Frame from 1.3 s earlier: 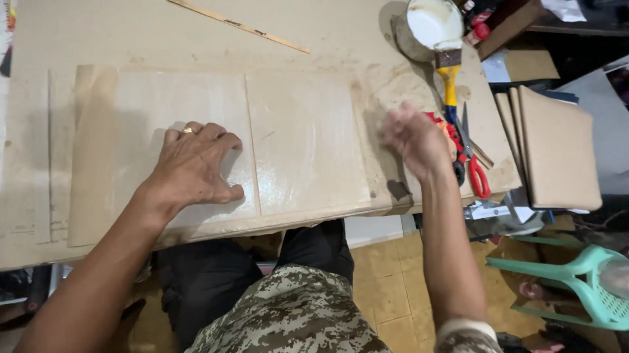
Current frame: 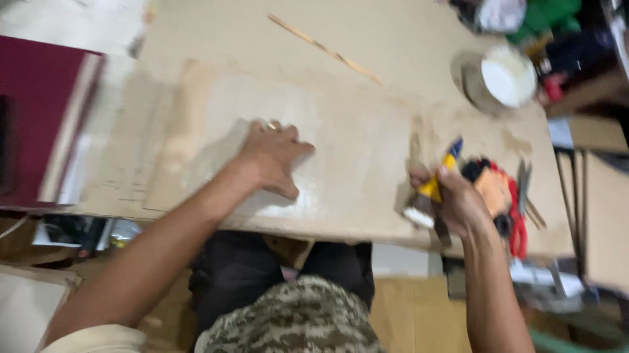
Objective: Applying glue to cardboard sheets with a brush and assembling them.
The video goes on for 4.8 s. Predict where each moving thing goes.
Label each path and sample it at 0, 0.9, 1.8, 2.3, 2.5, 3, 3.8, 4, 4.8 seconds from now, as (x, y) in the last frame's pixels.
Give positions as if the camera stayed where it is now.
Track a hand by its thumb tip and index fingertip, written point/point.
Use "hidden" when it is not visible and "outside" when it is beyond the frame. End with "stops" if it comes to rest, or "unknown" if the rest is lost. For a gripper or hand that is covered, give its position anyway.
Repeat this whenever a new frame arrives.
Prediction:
yellow and blue handled glue brush: (435, 183) (428, 241) (403, 157) (371, 170) (401, 76) (344, 55) (518, 128) stops
left hand: (291, 194)/(310, 150) (321, 199)/(309, 152) (319, 200)/(309, 152) (307, 194)/(311, 153) (307, 195)/(312, 149) (308, 197)/(312, 147) (314, 197)/(307, 147) (316, 196)/(307, 147) (177, 123)/(188, 115)
right hand: (444, 167)/(430, 173) (412, 241)/(409, 232) (395, 168)/(395, 159) (367, 173)/(364, 165) (387, 95)/(390, 86) (337, 72)/(343, 64) (471, 148)/(466, 135) (430, 179)/(421, 171) (428, 176)/(421, 169)

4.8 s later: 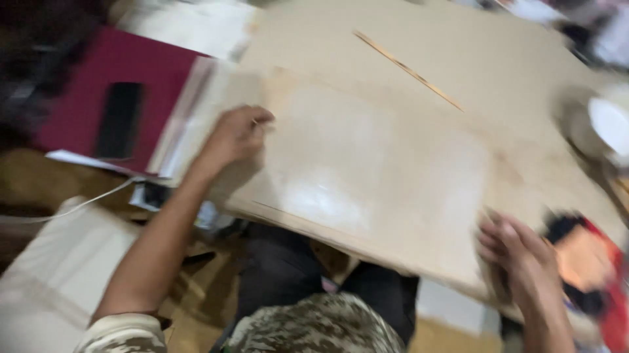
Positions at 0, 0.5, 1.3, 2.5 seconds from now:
left hand: (264, 128)/(273, 122) (255, 141)/(263, 131) (254, 147)/(268, 139) (264, 153)/(271, 142)

